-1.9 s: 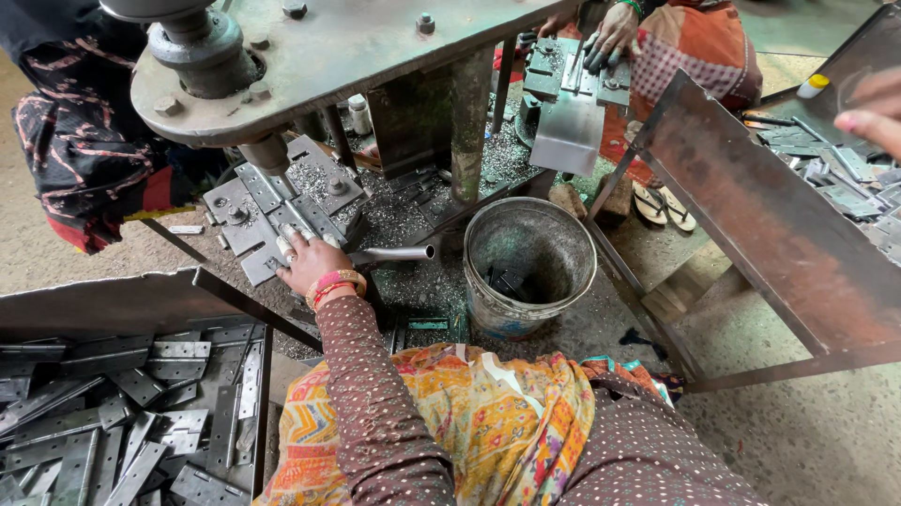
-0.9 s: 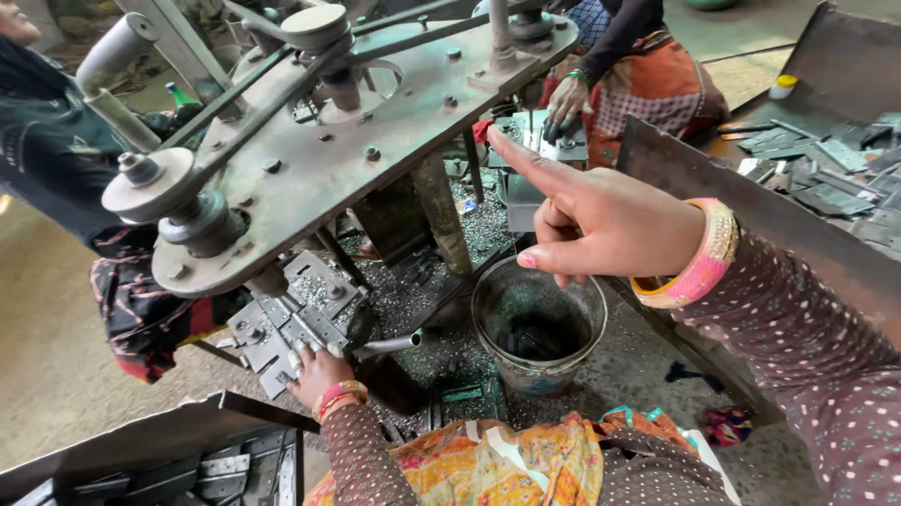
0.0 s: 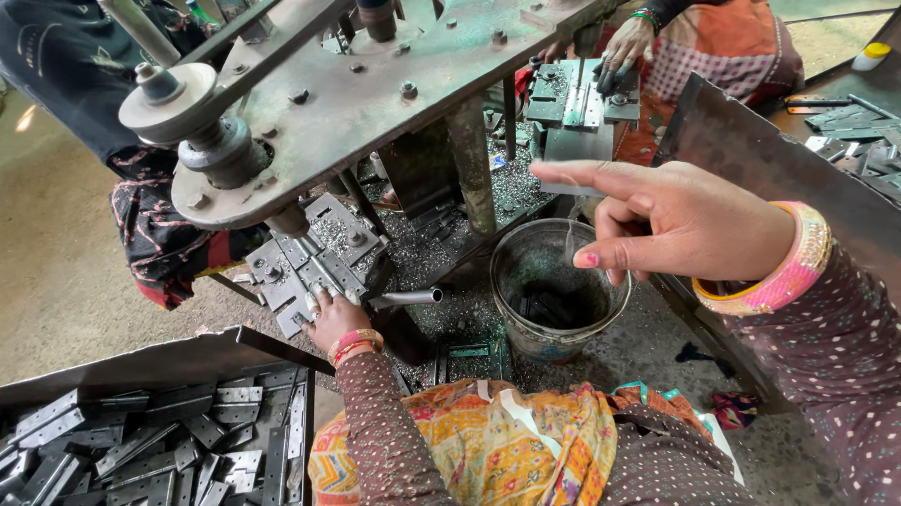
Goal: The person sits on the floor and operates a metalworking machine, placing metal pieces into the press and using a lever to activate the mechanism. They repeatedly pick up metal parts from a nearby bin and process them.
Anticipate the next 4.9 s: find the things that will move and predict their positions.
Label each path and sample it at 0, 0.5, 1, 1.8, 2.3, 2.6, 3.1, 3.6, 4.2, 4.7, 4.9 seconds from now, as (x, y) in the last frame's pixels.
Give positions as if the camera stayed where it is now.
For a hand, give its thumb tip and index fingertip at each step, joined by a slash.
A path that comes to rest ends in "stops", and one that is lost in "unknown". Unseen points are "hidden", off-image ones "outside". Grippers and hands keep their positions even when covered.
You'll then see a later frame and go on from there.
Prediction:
metal press lever: (408, 297) (408, 297) (408, 297) (408, 297) (392, 307) (397, 306) (406, 299) (403, 301) (439, 321) (430, 313) (433, 314)
thin thread: (572, 232) (605, 287) (637, 247) hidden hidden hidden hidden hidden hidden hidden hidden
steel hinge: (328, 277) (329, 280) (332, 276) (319, 282) (315, 283) (319, 283) (320, 279) (319, 275) (317, 272) (318, 264) (314, 262)
left hand: (344, 306)/(341, 302) (343, 307)/(342, 304) (347, 305)/(344, 301) (344, 305)/(342, 305) (339, 303)/(338, 304) (341, 302)/(345, 305) (342, 297)/(338, 295) (345, 292)/(340, 290) (343, 293)/(342, 295) (339, 284)/(338, 287) (339, 284)/(337, 287)
right hand: (594, 264)/(537, 169) (603, 177)/(593, 188) (566, 182)/(577, 168) (484, 259)/(504, 254) (396, 294)/(393, 279) (393, 290)/(402, 282) (418, 319)/(431, 304) (413, 321)/(430, 303) (451, 337)/(462, 326) (443, 335)/(455, 320) (447, 336)/(457, 320)

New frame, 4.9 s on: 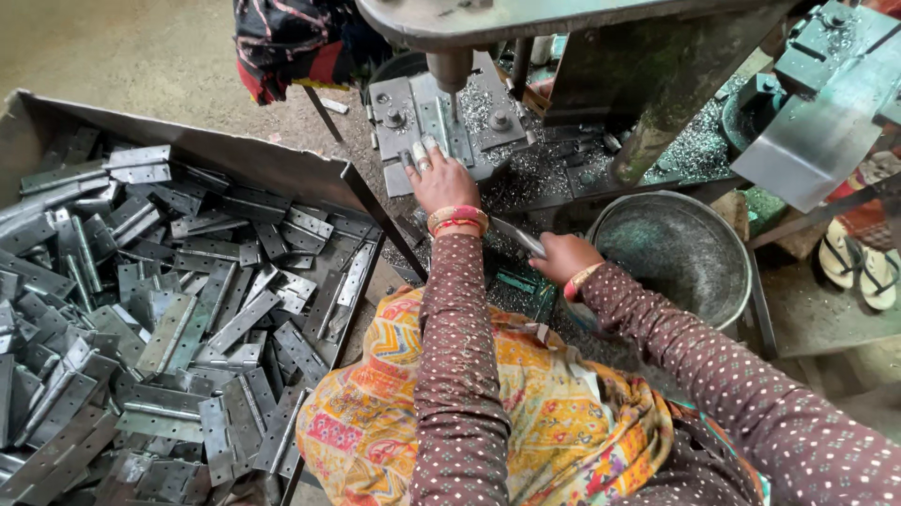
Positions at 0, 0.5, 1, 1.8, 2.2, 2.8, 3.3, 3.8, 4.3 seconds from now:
metal press lever: (522, 239) (523, 252) (512, 225) (524, 260) (518, 234) (510, 235) stops
steel hinge: (443, 129) (443, 127) (439, 117) (437, 107) (432, 107) (430, 102) (447, 157) (473, 154) (453, 149)
left hand: (455, 166)/(448, 167) (456, 167)/(449, 172) (459, 166)/(455, 169) (447, 146)/(445, 153) (396, 175)/(387, 168) (448, 141)/(437, 142) (466, 188)/(449, 177) (483, 181)/(471, 174) (447, 136)/(437, 135)

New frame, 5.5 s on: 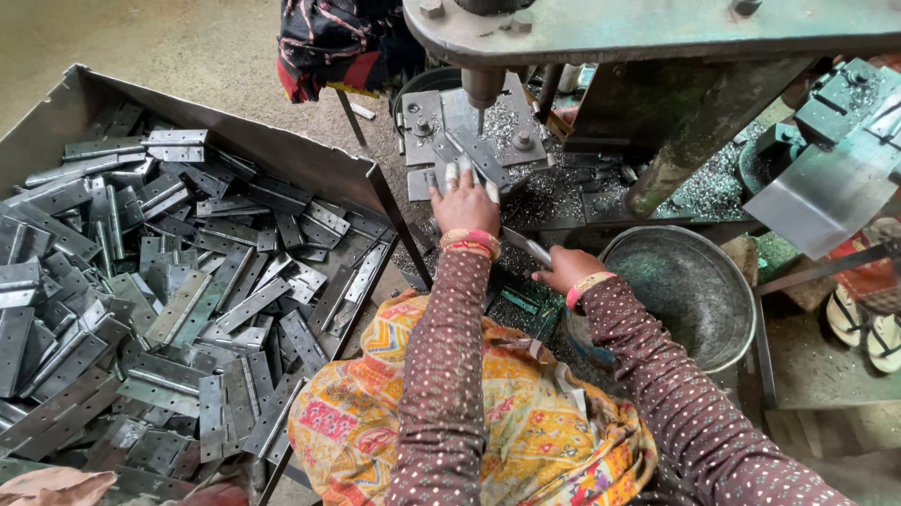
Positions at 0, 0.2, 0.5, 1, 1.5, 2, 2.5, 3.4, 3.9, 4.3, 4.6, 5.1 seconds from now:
metal press lever: (529, 247) (534, 248) (535, 246) (529, 244) (528, 251) (526, 255) (523, 261) (523, 234) (521, 261) (511, 261) (515, 262) (514, 253)
steel hinge: (470, 160) (479, 172) (484, 170) (471, 159) (468, 151) (464, 137) (465, 141) (465, 115) (445, 101) (453, 110) stops
steel hinge: hidden hidden hidden hidden hidden hidden hidden hidden hidden (210, 333) (241, 295) (243, 290)
left hand: (494, 186)/(479, 200) (514, 197)/(489, 203) (503, 196)/(482, 183) (489, 182)/(483, 184) (478, 185)/(474, 191) (475, 179)/(469, 181) (478, 176)/(468, 175) (479, 162)/(474, 167) (457, 166)/(458, 162) (270, 240)/(267, 232) (238, 311)/(239, 307) (232, 314)/(234, 311)
right hand: (533, 276)/(555, 264) (533, 273)/(556, 263) (533, 273)/(557, 259) (538, 273)/(560, 263) (537, 277)/(556, 270) (537, 288)/(555, 284) (538, 288)/(556, 283) (537, 265)/(561, 254) (529, 279)/(551, 271) (528, 273)/(556, 261) stops

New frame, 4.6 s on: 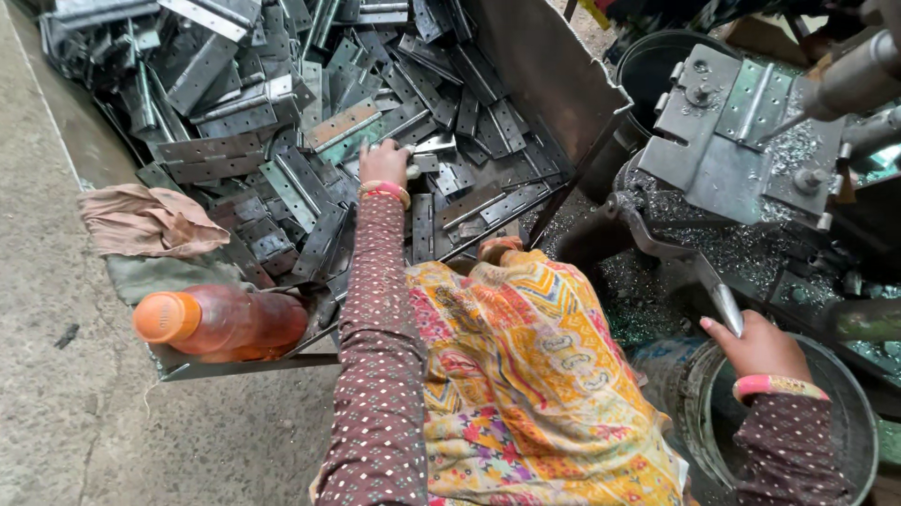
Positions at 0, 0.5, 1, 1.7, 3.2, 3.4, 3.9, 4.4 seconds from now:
metal press lever: (719, 299) (727, 290) (756, 292) (770, 289) (807, 338) stops
steel hinge: (420, 149) (425, 146) (776, 89) (784, 171) (848, 274) (857, 278) (819, 284) (799, 274)
left hand: (404, 161)/(406, 158) (400, 161)/(403, 159) (681, 108)/(707, 81) (717, 180)/(744, 152) (781, 281)/(797, 265) (790, 291)/(806, 273) (803, 292)/(787, 262) (776, 265)/(776, 239)
right hand: (704, 320)/(738, 331) (708, 314)/(735, 323) (705, 308)/(727, 312) (710, 306)/(734, 309) (797, 276)/(766, 284) (816, 275)/(770, 284) (831, 279)/(786, 288) (812, 283)/(791, 272)

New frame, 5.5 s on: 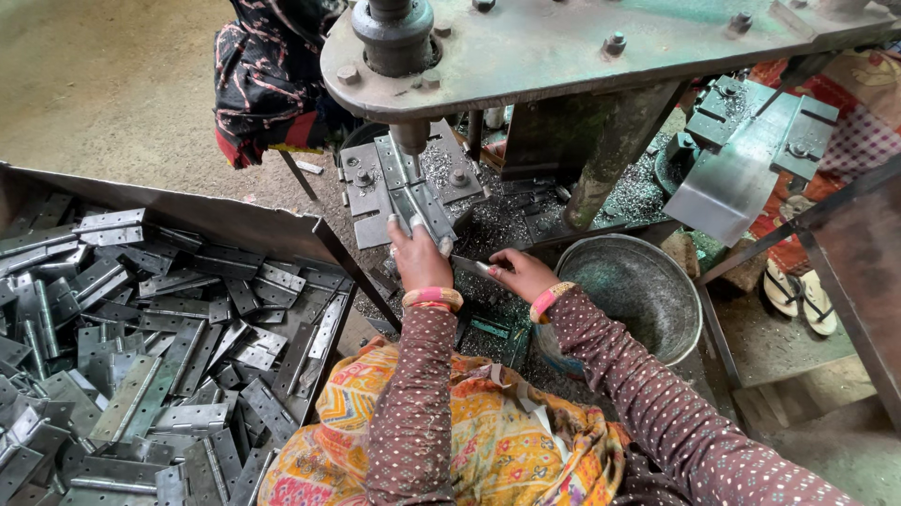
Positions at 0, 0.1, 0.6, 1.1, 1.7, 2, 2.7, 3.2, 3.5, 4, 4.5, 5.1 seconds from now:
metal press lever: (479, 267) (479, 267) (483, 270) (480, 272) (485, 287) (482, 286) (483, 290) (482, 282) (482, 279) (485, 282) (477, 300) (473, 292)
steel hinge: (421, 212) (422, 213) (424, 206) (419, 205) (412, 198) (412, 195) (406, 179) (406, 181) (405, 181) (396, 172) stops
left hand: (438, 243)/(418, 231) (432, 248)/(421, 236) (434, 232)/(423, 222) (439, 236)/(424, 226) (425, 226)/(416, 221) (424, 225)/(412, 217) (421, 211)/(411, 209) (423, 216)/(413, 212) (422, 214)/(416, 212) (416, 213)/(417, 214) (414, 215)/(411, 210) (412, 216)/(407, 214)
right hand: (490, 270)/(494, 261) (489, 272)/(493, 261) (493, 291)/(511, 279) (496, 297)/(514, 279) (497, 311)/(512, 304) (498, 311)/(510, 304) (499, 314)/(514, 306) (497, 308)/(512, 298) (497, 304)/(513, 295) (500, 304)/(515, 289) (499, 319)/(516, 308) (485, 318)/(501, 308)

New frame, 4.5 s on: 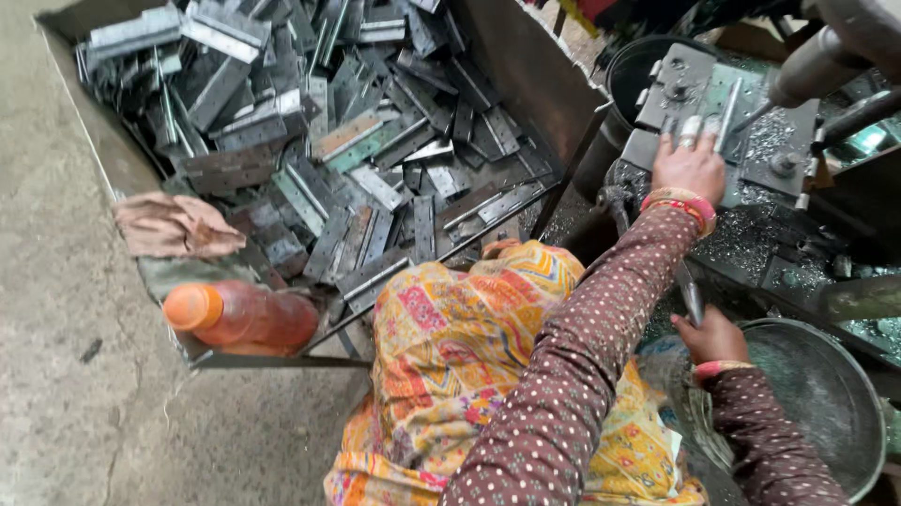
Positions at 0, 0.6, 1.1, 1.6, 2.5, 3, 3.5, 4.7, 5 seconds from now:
metal press lever: (688, 292) (686, 285) (693, 288) (698, 285) (695, 287) (687, 292) (706, 276) (714, 272) (722, 280)
steel hinge: (726, 112) (734, 114) (746, 104) (749, 103) (756, 89) (756, 93) (723, 179) (725, 178) (733, 156)
left hand: (716, 168)/(712, 160) (716, 167)/(705, 162) (717, 153)/(707, 152) (717, 155)/(707, 152) (721, 145)/(710, 147) (727, 137)/(717, 137) (708, 222)/(709, 195) (731, 216)/(701, 193) (732, 191)/(711, 184)
right hand: (675, 324)/(699, 329) (674, 312)/(694, 317) (681, 324)/(705, 327) (686, 323)/(706, 325) (681, 323)/(700, 329) (681, 320)/(700, 325) (698, 306)/(724, 308) (697, 303)/(723, 306) (705, 306)/(729, 313)

